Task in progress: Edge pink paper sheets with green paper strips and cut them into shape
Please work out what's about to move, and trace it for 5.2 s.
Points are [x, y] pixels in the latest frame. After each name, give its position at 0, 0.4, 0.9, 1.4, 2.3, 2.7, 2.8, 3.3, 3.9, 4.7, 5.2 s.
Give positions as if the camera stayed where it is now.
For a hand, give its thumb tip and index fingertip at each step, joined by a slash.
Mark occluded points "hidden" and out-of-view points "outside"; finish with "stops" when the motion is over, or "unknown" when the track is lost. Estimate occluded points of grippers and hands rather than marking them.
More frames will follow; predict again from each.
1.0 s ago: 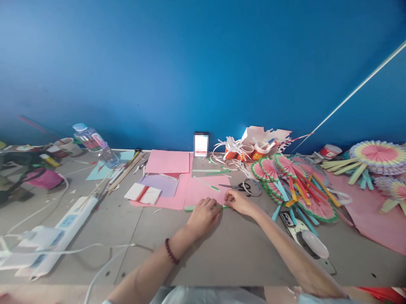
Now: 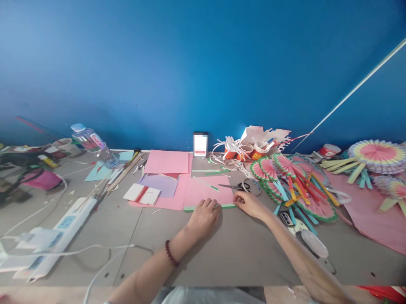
long green paper strip: [223, 206] [224, 206] [223, 206] [192, 209] [223, 206] [223, 206] [225, 206] [201, 207] [200, 207] [195, 208] [195, 208]
black-handled scissors: [236, 187] [236, 187] [236, 187] [236, 187] [236, 187] [236, 187] [236, 187] [236, 187] [236, 187] [235, 187] [244, 183]
left hand: [216, 214]/[220, 210] [215, 214]/[220, 209] [215, 212]/[221, 207] [217, 214]/[222, 208] [216, 212]/[222, 206] [219, 212]/[221, 207] [220, 213]/[222, 208] [232, 209]/[231, 206] [233, 202]/[232, 204] [228, 192]/[228, 197] [224, 189]/[225, 194]
right hand: [236, 202]/[235, 203] [236, 203]/[234, 204] [242, 202]/[239, 200] [232, 217]/[223, 209] [244, 209]/[239, 204] [240, 204]/[239, 205] [239, 204]/[239, 203] [239, 204]/[236, 197] [244, 194]/[238, 191] [242, 190]/[240, 189] [242, 187]/[242, 186]

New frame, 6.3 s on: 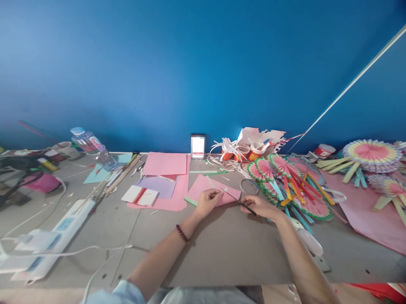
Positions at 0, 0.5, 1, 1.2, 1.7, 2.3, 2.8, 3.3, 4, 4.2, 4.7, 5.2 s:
long green paper strip: [192, 202] [192, 202] [192, 202] [191, 201] [191, 201] [191, 201] [191, 201] [192, 203] [196, 211] [195, 211] [224, 209] [225, 209]
black-handled scissors: [241, 203] [240, 203] [240, 203] [240, 203] [240, 203] [239, 203] [239, 203] [238, 200] [246, 188] [245, 189] [239, 191] [241, 190]
left hand: [224, 192]/[224, 198] [224, 192]/[223, 200] [224, 193]/[222, 200] [224, 193]/[222, 200] [224, 193]/[222, 199] [224, 193]/[223, 199] [225, 194]/[222, 199] [227, 196]/[227, 203] [225, 208]/[229, 199] [221, 206]/[227, 196] [214, 206]/[223, 205] [215, 217]/[222, 210]
right hand: [239, 210]/[241, 208] [238, 211]/[240, 207] [237, 211]/[240, 208] [238, 211]/[239, 208] [237, 211]/[239, 209] [237, 209]/[240, 210] [237, 210]/[240, 210] [238, 206]/[244, 207] [244, 190]/[251, 197] [242, 191]/[250, 196] [241, 196]/[244, 197] [242, 193]/[243, 195]

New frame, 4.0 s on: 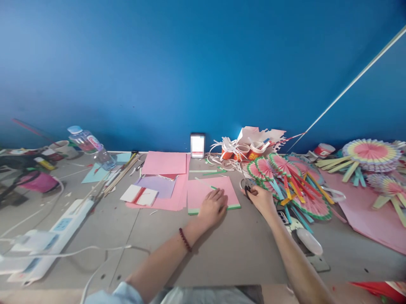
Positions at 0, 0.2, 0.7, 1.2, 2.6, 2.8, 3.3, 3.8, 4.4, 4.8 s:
long green paper strip: [195, 211] [195, 211] [223, 209] [224, 208] [189, 207] [189, 207] [219, 201] [190, 206] [222, 200] [222, 200]
left hand: [224, 207]/[228, 198] [221, 206]/[226, 196] [213, 206]/[222, 204] [215, 216]/[222, 209] [215, 215]/[220, 202] [216, 215]/[221, 202] [216, 216]/[220, 203] stops
right hand: [243, 190]/[251, 196] [242, 191]/[250, 195] [240, 196]/[244, 196] [241, 193]/[243, 195] [227, 204]/[218, 200] [227, 203]/[219, 201] [229, 204]/[219, 200] [230, 205]/[218, 201] [244, 192]/[245, 194] [245, 194]/[246, 194]

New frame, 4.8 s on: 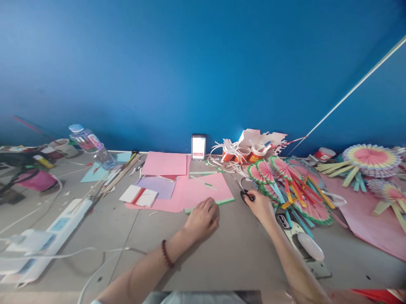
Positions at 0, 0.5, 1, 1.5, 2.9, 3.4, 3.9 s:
black-handled scissors: [244, 192] [246, 189] [245, 194] [233, 202] [237, 209] [234, 212] [234, 212]
left hand: [216, 219]/[220, 207] [219, 223]/[222, 207] [219, 223]/[221, 206] [215, 205]/[215, 200] [212, 213]/[217, 202] [212, 213]/[214, 205] [212, 216]/[215, 206]
right hand: [245, 196]/[246, 197] [251, 185]/[241, 197] [240, 197]/[244, 197] [235, 207]/[238, 199] [239, 216]/[244, 217] [238, 219]/[243, 220] [238, 219]/[244, 221]

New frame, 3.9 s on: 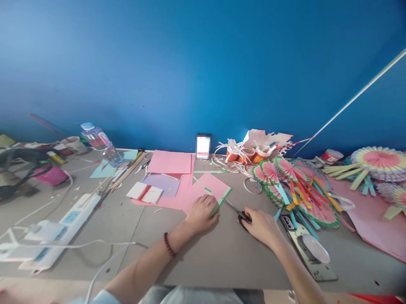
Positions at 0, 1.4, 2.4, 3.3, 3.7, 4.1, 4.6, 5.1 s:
long green paper strip: [221, 202] [221, 199] [220, 200] [219, 201] [220, 200] [224, 194] [225, 197] [227, 206]
black-handled scissors: [238, 212] [236, 210] [237, 211] [237, 210] [247, 200] [248, 195] stops
left hand: [216, 215]/[219, 205] [213, 213]/[216, 214] [211, 212]/[215, 212] [211, 212]/[214, 213] [215, 214]/[220, 208] [224, 214]/[224, 198] [222, 216]/[223, 201] [219, 219]/[224, 208]
right hand: [242, 219]/[247, 220] [241, 217]/[247, 217] [242, 218]/[246, 218] [239, 215]/[246, 219] [247, 204]/[254, 209] [248, 198]/[255, 205] [249, 199]/[253, 201] [249, 199]/[252, 199]

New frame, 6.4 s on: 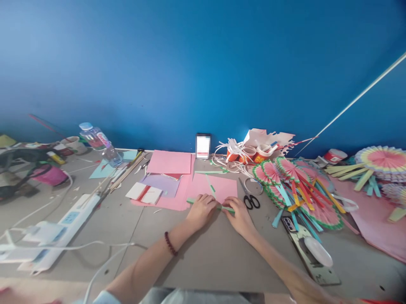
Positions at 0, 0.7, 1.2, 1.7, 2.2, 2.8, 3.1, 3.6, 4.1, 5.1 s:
long green paper strip: [219, 207] [220, 206] [220, 206] [220, 206] [220, 207] [219, 207] [219, 207] [216, 206] [215, 206] [211, 202]
left hand: [216, 207]/[220, 206] [215, 207]/[218, 205] [215, 207]/[219, 205] [215, 207]/[219, 206] [216, 207]/[219, 206] [214, 209]/[217, 209] [214, 209]/[218, 208] [210, 206]/[214, 206] [208, 210]/[211, 209] [210, 205]/[208, 193]
right hand: [225, 208]/[223, 207] [225, 208]/[222, 205] [224, 205]/[222, 206] [226, 205]/[223, 206] [229, 209]/[220, 206] [228, 211]/[219, 207] [229, 209]/[220, 205] [229, 212]/[218, 208] [229, 212]/[219, 207] [216, 226]/[211, 210]

